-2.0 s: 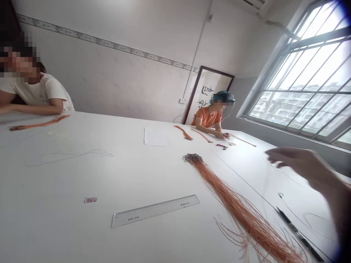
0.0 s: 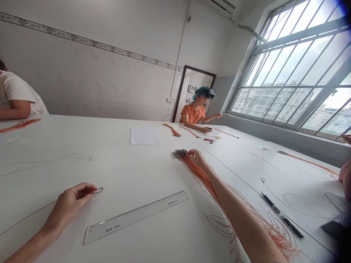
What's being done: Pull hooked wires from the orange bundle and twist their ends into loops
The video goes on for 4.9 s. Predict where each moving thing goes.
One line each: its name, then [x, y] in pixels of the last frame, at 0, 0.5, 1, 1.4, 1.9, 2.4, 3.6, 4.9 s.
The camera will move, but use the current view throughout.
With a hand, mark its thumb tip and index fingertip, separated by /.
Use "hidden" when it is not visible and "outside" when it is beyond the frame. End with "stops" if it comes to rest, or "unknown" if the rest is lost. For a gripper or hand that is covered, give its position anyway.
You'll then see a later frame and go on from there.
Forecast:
fish hook with orange wire leader: [54, 203] [54, 203] [53, 203] [51, 204] [50, 204] [20, 224] outside outside
left hand: [95, 192]/[95, 190] [94, 193]/[95, 191] [96, 193]/[96, 192] [96, 193]/[97, 194] [96, 193]/[97, 194] [97, 191]/[99, 190] [91, 211]/[95, 211] [88, 225]/[92, 228]
right hand: [189, 155]/[187, 156] [190, 158]/[187, 160] [182, 148]/[184, 151] [182, 151]/[185, 154] [183, 156]/[184, 157] [166, 157]/[164, 158] [105, 200]/[110, 207] [107, 209]/[113, 216]

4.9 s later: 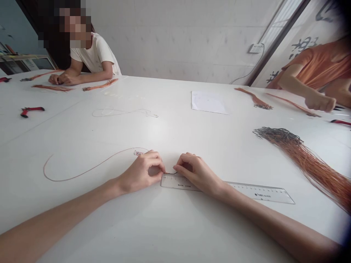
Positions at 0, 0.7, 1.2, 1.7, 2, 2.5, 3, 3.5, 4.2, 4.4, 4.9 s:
right hand: [176, 165]/[183, 174] [176, 161]/[182, 171] [177, 171]/[175, 167] [176, 169]/[178, 176] [177, 170]/[179, 178] stops

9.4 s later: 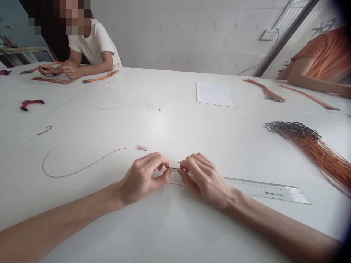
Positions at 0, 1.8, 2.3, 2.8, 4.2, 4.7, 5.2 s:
fish hook with orange wire leader: [103, 158] [144, 149] [309, 165] outside hidden hidden hidden
fish hook with orange wire leader: [31, 140] [15, 141] [41, 155] [99, 188] [133, 182] stops
left hand: [165, 167]/[166, 174] [44, 133]/[30, 137] unknown
right hand: [181, 168]/[183, 176] [222, 129]/[217, 128] unknown

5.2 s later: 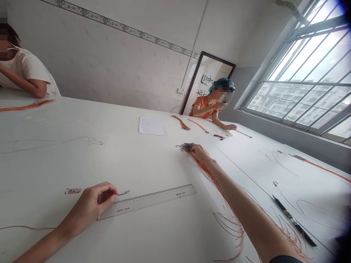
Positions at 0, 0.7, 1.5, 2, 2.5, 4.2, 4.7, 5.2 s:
right hand: [192, 153]/[193, 156] [187, 147]/[189, 150] [188, 152]/[188, 154] [193, 153]/[193, 155] [185, 153]/[183, 152] [186, 153]/[190, 155] [193, 150]/[197, 154] [197, 156]/[201, 158]

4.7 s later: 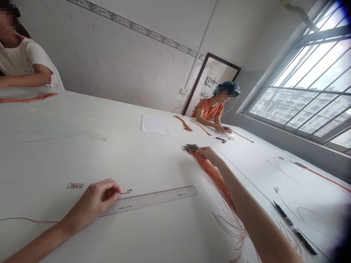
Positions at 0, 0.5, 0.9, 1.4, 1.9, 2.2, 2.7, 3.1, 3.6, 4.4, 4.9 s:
right hand: [195, 152]/[199, 156] [199, 157]/[203, 159] [200, 161]/[203, 162] [203, 165]/[207, 167] [211, 168]/[211, 171] [216, 179]/[221, 182] [230, 194]/[233, 193] [226, 176]/[232, 178] unknown

